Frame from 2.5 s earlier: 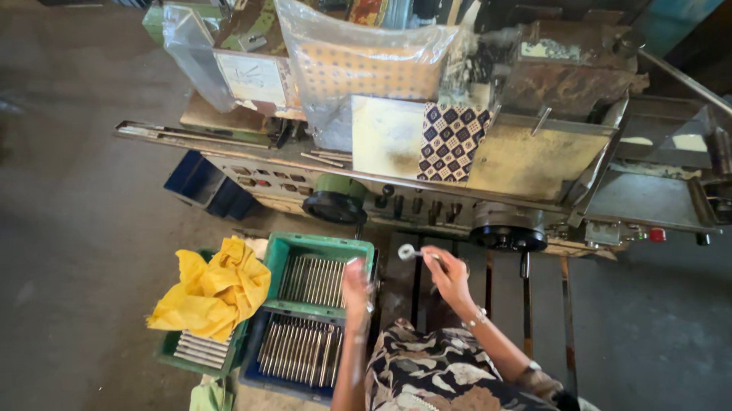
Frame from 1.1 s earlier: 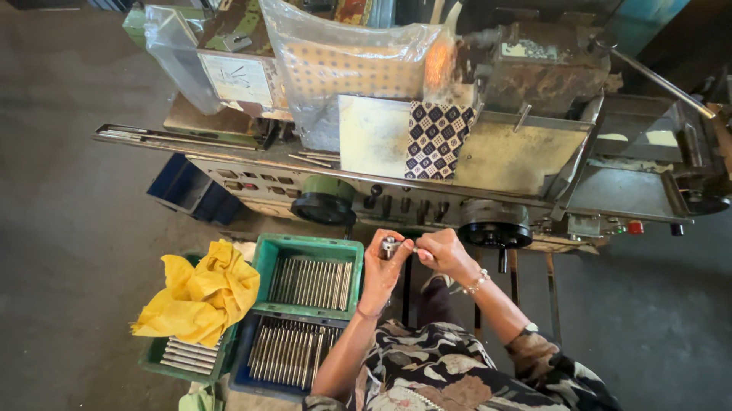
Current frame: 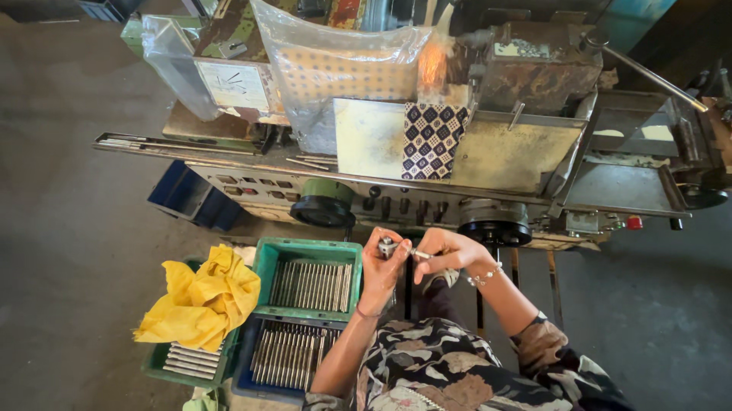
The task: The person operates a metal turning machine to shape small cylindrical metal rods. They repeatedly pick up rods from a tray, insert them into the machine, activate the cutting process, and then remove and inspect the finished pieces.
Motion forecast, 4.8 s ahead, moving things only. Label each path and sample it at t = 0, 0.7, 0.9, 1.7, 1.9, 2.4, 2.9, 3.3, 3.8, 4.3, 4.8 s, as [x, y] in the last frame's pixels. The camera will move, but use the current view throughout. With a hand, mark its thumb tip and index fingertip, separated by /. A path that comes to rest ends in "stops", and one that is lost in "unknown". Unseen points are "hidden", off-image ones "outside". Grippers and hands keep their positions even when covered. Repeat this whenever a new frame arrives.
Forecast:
steel tailstock lever: [652, 75] [652, 75] [652, 75] [652, 75] [647, 74] [645, 87] [642, 89] [644, 87] [643, 88] [647, 80] [648, 78]
ring-shaped lathe dog: [389, 247] [340, 330] [329, 338] [407, 152] [444, 91] hidden hidden hidden hidden [420, 35] [407, 53]
steel rod: [388, 253] hidden hidden [404, 194] [436, 130] [439, 79] [439, 88] [439, 94] [439, 82] [439, 51] [428, 62]
left hand: [409, 242]/[399, 244] [310, 308]/[316, 311] [297, 314]/[304, 320] [412, 157]/[409, 161] [444, 98]/[443, 101] [428, 45]/[427, 44] [426, 50]/[429, 48] [425, 54]/[420, 48] [430, 50]/[419, 46] [443, 41]/[427, 39] [429, 49]/[410, 51]
right hand: [422, 272]/[421, 280] [447, 300]/[462, 306] [448, 299]/[462, 306] [573, 153]/[578, 161] [664, 105]/[669, 119] [686, 108]/[682, 130] [693, 116]/[688, 133] [695, 116]/[689, 131] [690, 123]/[684, 142] [702, 112]/[695, 125] [704, 109]/[698, 124]

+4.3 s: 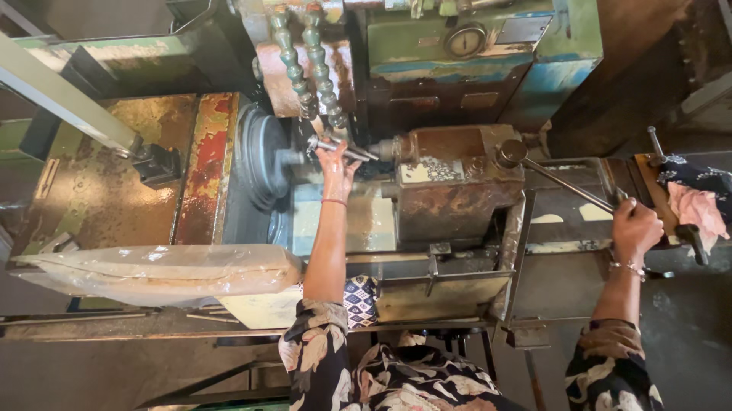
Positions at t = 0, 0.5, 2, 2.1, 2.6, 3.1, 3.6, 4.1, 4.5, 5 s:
metal snap gauge: [432, 271] [432, 271] [432, 271] [432, 271] [432, 271] [417, 258] outside outside outside [434, 242]
ring-shaped lathe dog: [315, 143] [306, 160] hidden hidden [303, 158] hidden hidden hidden hidden hidden
ring-shaped lathe dog: [308, 166] [309, 174] [291, 157] [287, 149] [270, 321] outside outside outside outside outside
steel rod: [331, 163] [332, 166] [319, 159] [321, 156] [285, 332] outside outside outside outside outside
left hand: [345, 139]/[328, 134] [332, 146]/[313, 146] [310, 136]/[301, 141] [315, 141]/[312, 147] [288, 313]/[288, 323] outside/[239, 402] outside outside outside outside
right hand: [632, 195]/[627, 204] [633, 191]/[630, 202] [593, 292]/[582, 303] [561, 321]/[555, 330] [547, 284]/[539, 290] [418, 240]/[426, 245] outside outside outside [422, 225]/[440, 223]

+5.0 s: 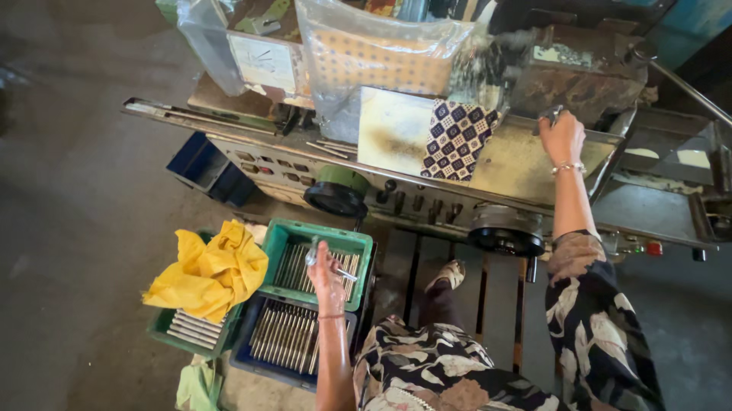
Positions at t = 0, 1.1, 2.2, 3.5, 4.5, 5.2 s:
ring-shaped lathe dog: [312, 253] [325, 258] [444, 266] [420, 267] [410, 256] [405, 242]
steel rod: [335, 269] [319, 262] [338, 282] [355, 278] stops
steel rod: hidden hidden hidden [321, 337] [402, 262] [401, 247]
left hand: [322, 244]/[322, 252] [330, 235]/[334, 256] [346, 287]/[343, 282] [329, 327]/[317, 329] [422, 270]/[412, 248] [424, 244]/[418, 243]
right hand: [539, 110]/[554, 113] [347, 241]/[343, 240] [461, 274]/[461, 268] [434, 273]/[434, 266] [433, 244]/[431, 258] [427, 253]/[437, 247]

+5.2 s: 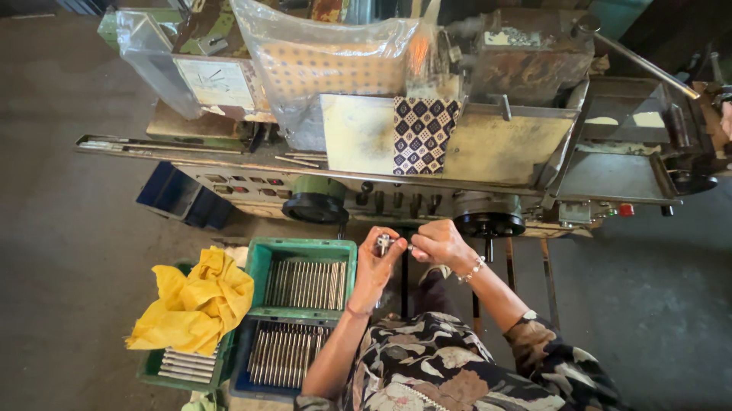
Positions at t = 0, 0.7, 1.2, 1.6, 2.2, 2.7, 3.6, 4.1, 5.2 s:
steel tailstock lever: [645, 64] [645, 64] [645, 64] [645, 64] [629, 84] [628, 86] [631, 79] stops
ring-shaped lathe dog: hidden hidden hidden hidden hidden hidden [409, 60] [392, 61] [383, 49]
ring-shaped lathe dog: [385, 242] [404, 228] [423, 187] [467, 120] hidden hidden [404, 30] [391, 48] [390, 44]
steel rod: hidden hidden hidden hidden hidden [419, 50] [428, 65] [409, 54] [403, 50]
steel rod: [382, 248] [397, 260] [414, 218] [449, 154] [426, 69] [425, 74] [430, 36] [415, 47] [413, 43]
left hand: [404, 242]/[397, 241] [417, 228]/[413, 230] [440, 185]/[435, 190] [477, 120]/[476, 124] [419, 27]/[415, 29] [418, 37]/[410, 34] [434, 21]/[417, 21] [413, 33]/[392, 37] [407, 27]/[386, 34]
right hand: [409, 249]/[417, 242] [431, 262]/[431, 263] [454, 211]/[452, 222] [480, 139]/[501, 146] [668, 90]/[670, 112] [679, 94]/[675, 118] [685, 88]/[683, 104] [688, 88]/[682, 102] [670, 114]/[674, 123]

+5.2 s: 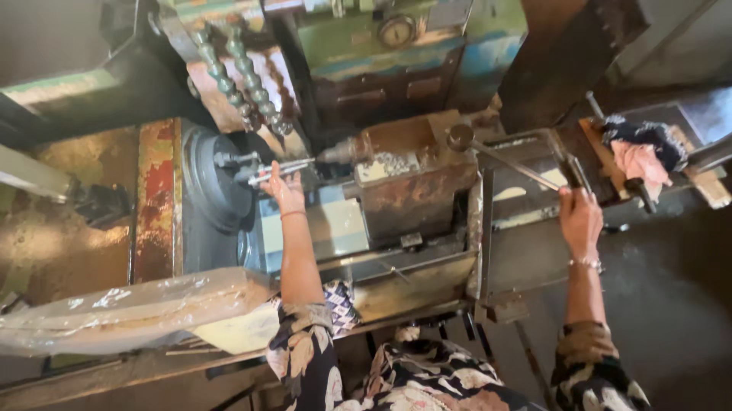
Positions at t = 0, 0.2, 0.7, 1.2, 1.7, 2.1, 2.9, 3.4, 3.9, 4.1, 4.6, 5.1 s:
ring-shaped lathe dog: [254, 180] [254, 180] [246, 171] [331, 346] [414, 332] [422, 328] [420, 327] [423, 328] [423, 325] [395, 348] outside [335, 377]
steel rod: [278, 174] [279, 173] [280, 173] [329, 351] [396, 343] [403, 337] [402, 336] [404, 338] [370, 368] [355, 381] outside [317, 403]
left hand: [271, 154]/[254, 160] [271, 151]/[253, 159] [265, 143]/[255, 155] [344, 339]/[345, 331] [421, 334]/[417, 330] [430, 325]/[427, 312] [427, 328]/[423, 317] [429, 327]/[424, 319] [430, 324]/[425, 303] [415, 329]/[414, 317] [325, 403]/[313, 396] [341, 377]/[336, 364]
right hand: [564, 187]/[570, 192] [557, 189]/[569, 198] [525, 235]/[526, 233] [495, 311]/[491, 307] [444, 328]/[434, 329] [452, 299]/[441, 301] [485, 337]/[469, 326] [460, 328]/[483, 312] [459, 297]/[440, 287] [451, 295]/[437, 289] [517, 309]/[512, 309] [522, 276]/[537, 270]

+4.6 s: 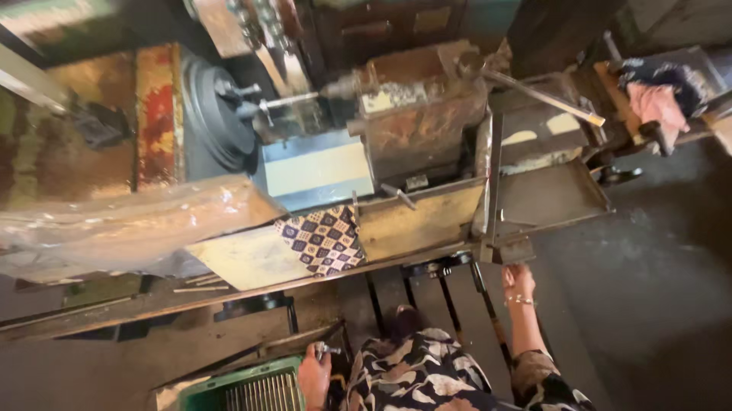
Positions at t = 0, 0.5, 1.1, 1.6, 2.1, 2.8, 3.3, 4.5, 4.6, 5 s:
ring-shaped lathe dog: [324, 349] [342, 314] [327, 315] [286, 401] outside outside outside [237, 370] [273, 353] [393, 313]
steel rod: [319, 355] [324, 337] [324, 324] outside outside outside outside [278, 399] [290, 404] [289, 400]
hex key: [515, 221] [516, 222] [522, 205] hidden hidden hidden hidden hidden hidden hidden
left hand: [331, 342]/[321, 336] [347, 314]/[343, 302] [332, 311]/[323, 301] [288, 391]/[281, 389] outside outside [250, 390]/outside [280, 378]/[282, 377] [291, 382]/[292, 380] [297, 398]/[298, 391]
right hand: [522, 254]/[518, 254] [530, 216]/[545, 210] [510, 180]/[512, 182] outside outside [456, 403]/[469, 400] [257, 395]/[264, 409] [264, 365]/[262, 358] [300, 350]/[296, 340] [411, 316]/[409, 310]

